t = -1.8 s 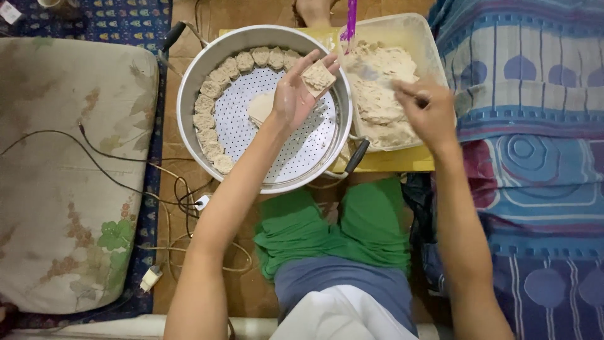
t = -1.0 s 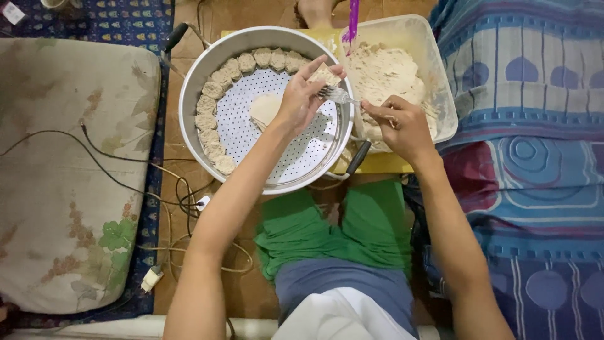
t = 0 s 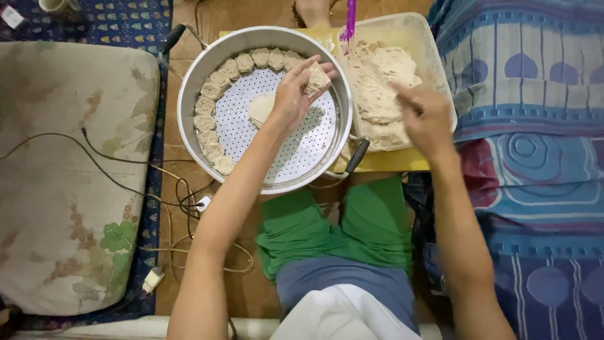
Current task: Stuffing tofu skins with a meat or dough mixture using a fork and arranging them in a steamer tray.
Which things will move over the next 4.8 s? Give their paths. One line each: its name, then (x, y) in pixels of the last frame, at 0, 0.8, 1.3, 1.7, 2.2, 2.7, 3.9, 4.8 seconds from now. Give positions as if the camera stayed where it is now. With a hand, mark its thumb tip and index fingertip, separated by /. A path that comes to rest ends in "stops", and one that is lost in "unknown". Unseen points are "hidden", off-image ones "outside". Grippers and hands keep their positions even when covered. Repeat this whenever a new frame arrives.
metal fork: (389, 85) (412, 79) (418, 78) (420, 81) (380, 88) (356, 101) (361, 89) (358, 91)
dumpling wrapper with filling: (317, 77) (322, 88) (325, 88) (323, 87) (323, 91) (326, 92) (322, 80) (314, 78)
left hand: (309, 70)/(320, 58) (325, 79)/(327, 65) (324, 78)/(329, 65) (313, 64)/(332, 64) (308, 61)/(331, 66) (325, 85)/(335, 70) (317, 74)/(326, 58) (309, 68)/(319, 50)
right hand: (401, 99)/(388, 86) (435, 69)/(435, 82) (423, 80)/(420, 76) (424, 84)/(424, 79) (389, 96)/(382, 88) (381, 108)/(360, 106) (381, 98)/(370, 91) (382, 100)/(368, 95)

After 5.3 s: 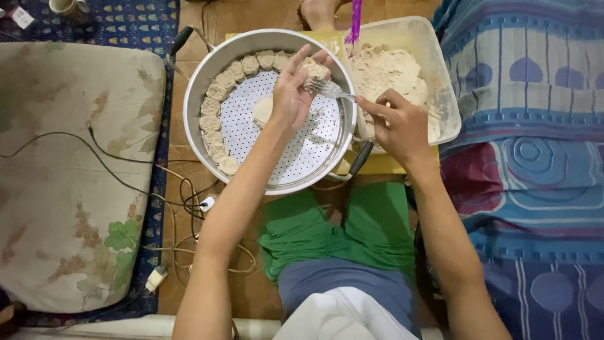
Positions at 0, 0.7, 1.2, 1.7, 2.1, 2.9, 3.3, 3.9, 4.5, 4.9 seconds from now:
metal fork: (348, 96) (430, 80) (417, 76) (414, 74) (414, 74) (375, 98) (351, 118) (344, 115) (350, 119) (350, 116)
dumpling wrapper with filling: (315, 73) (317, 80) (316, 83) (315, 86) (313, 89) (320, 99) (316, 106) (306, 108) (304, 102) (301, 104)
left hand: (305, 68)/(309, 48) (323, 81)/(315, 57) (328, 77)/(328, 61) (324, 76)/(329, 61) (318, 77)/(325, 62) (311, 73)/(333, 65) (318, 90)/(321, 69) (304, 90)/(303, 68) (294, 88)/(294, 68) (284, 86)/(298, 80)
right hand: (374, 107)/(355, 101) (448, 93)/(434, 81) (439, 75)/(438, 83) (432, 76)/(434, 86) (437, 77)/(423, 80) (392, 117)/(384, 103) (371, 133)/(357, 122) (374, 139)/(349, 121) (383, 142)/(359, 124) (380, 133)/(358, 124)

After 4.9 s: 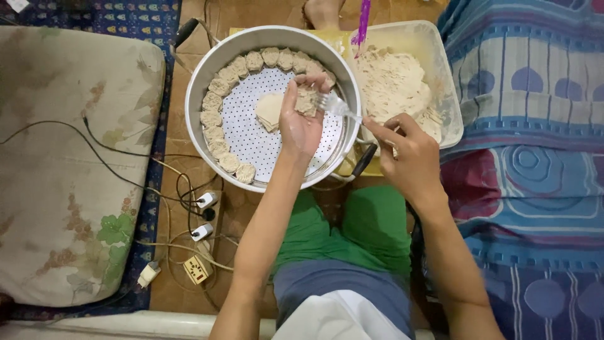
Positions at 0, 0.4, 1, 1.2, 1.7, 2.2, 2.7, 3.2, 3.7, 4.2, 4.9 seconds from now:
metal fork: (357, 115) (347, 120) (359, 113) (361, 111) (340, 121) (331, 128) (351, 122) (439, 84) (418, 79) (423, 86) (373, 106)
dumpling wrapper with filling: (307, 101) (308, 100) (310, 91) (309, 96) (301, 99) (299, 97) (298, 98) (313, 100) (317, 104) stops
left hand: (291, 82)/(305, 76) (292, 81)/(301, 76) (297, 83)/(307, 67) (294, 85)/(303, 78) (290, 86)/(295, 75) (288, 86)/(293, 78) (280, 83)/(292, 72) (325, 92)/(318, 77) (327, 93)/(322, 80) (316, 88)/(323, 79) (307, 82)/(328, 73)
right hand: (386, 134)/(365, 124) (376, 143)/(354, 128) (398, 130)/(367, 119) (397, 129)/(368, 117) (371, 151)/(347, 127) (355, 158)/(335, 137) (380, 147)/(358, 129) (461, 97)/(460, 105) (428, 76)/(438, 83) (427, 90)/(426, 102) (389, 125)/(384, 110)

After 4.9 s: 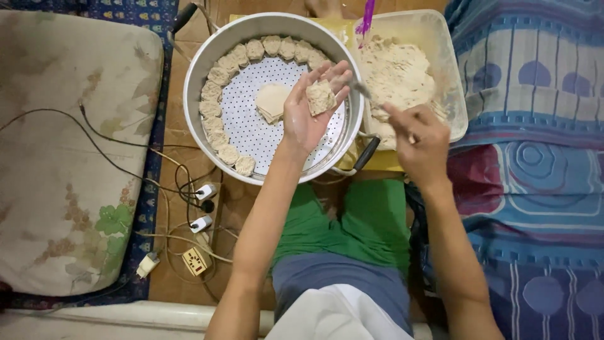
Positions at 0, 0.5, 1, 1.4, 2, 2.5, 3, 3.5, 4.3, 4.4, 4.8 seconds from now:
metal fork: (376, 99) (364, 114) (365, 112) (356, 116) (430, 71) (425, 68) (413, 62) (365, 100) (356, 114) (356, 117) (363, 107)
dumpling wrapper with filling: (320, 97) (319, 96) (321, 96) (321, 94) (320, 97) (321, 96) (321, 99) (322, 97) (313, 101) (304, 100) (318, 89)
left hand: (308, 74)/(330, 64) (322, 81)/(325, 60) (318, 81)/(326, 60) (318, 79)/(326, 58) (328, 88)/(326, 64) (330, 90)/(327, 65) (319, 81)/(326, 65) (310, 73)/(332, 61) (283, 75)/(317, 73) (272, 78)/(305, 75) (301, 73)/(322, 59)
right hand: (391, 119)/(387, 104) (395, 134)/(373, 121) (396, 130)/(373, 119) (400, 141)/(363, 123) (454, 70)/(452, 89) (442, 70)/(438, 87) (419, 62)/(415, 64) (387, 117)/(373, 104) (383, 132)/(361, 123) (386, 133)/(366, 126) (398, 125)/(369, 113)

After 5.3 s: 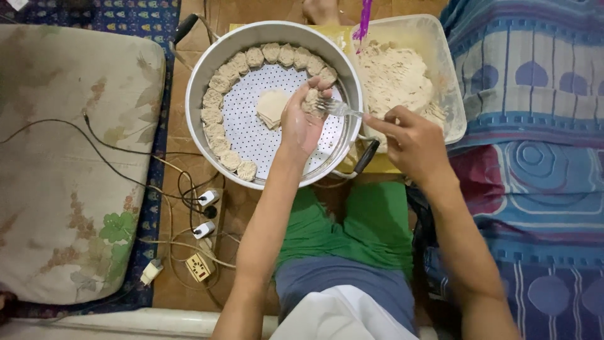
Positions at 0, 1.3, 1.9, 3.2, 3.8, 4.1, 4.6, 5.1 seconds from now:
metal fork: (357, 114) (371, 111) (351, 121) (356, 118) (349, 123) (349, 121) (355, 111) (363, 110)
dumpling wrapper with filling: (314, 102) (318, 94) (307, 101) (310, 96) (309, 97) (307, 96) (309, 99) (315, 87)
left hand: (305, 86)/(317, 79) (307, 85)/(318, 71) (291, 83)/(305, 87) (298, 81)/(308, 78) (299, 83)/(305, 79) (298, 81)/(304, 78) (299, 85)/(309, 80) (302, 81)/(308, 70)
right hand: (392, 127)/(363, 122) (406, 124)/(377, 117) (385, 139)/(358, 130) (390, 140)/(363, 125) (381, 148)/(354, 131) (380, 149)/(355, 131) (388, 136)/(360, 119) (398, 130)/(371, 116)

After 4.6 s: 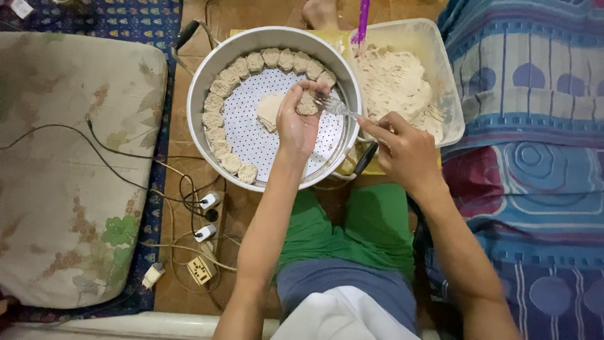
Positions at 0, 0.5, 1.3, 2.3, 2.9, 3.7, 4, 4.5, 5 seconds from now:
metal fork: (353, 114) (361, 113) (338, 131) (350, 116) (340, 128) (338, 135) (345, 131) (343, 125) (353, 122)
dumpling wrapper with filling: (308, 103) (314, 91) (301, 102) (308, 95) (299, 104) (298, 105) (301, 96) (303, 100) (311, 104)
left hand: (298, 89)/(307, 85) (301, 85)/(306, 75) (281, 84)/(292, 81) (297, 85)/(305, 72) (281, 85)/(295, 91) (280, 84)/(293, 92) (288, 84)/(300, 68) (289, 85)/(301, 85) (303, 89)/(314, 90)
right hand: (386, 138)/(358, 122) (396, 133)/(369, 119) (364, 156)/(341, 140) (378, 141)/(356, 129) (367, 152)/(344, 137) (362, 157)/(342, 149) (371, 153)/(350, 135) (370, 150)/(347, 135) (387, 143)/(360, 132)

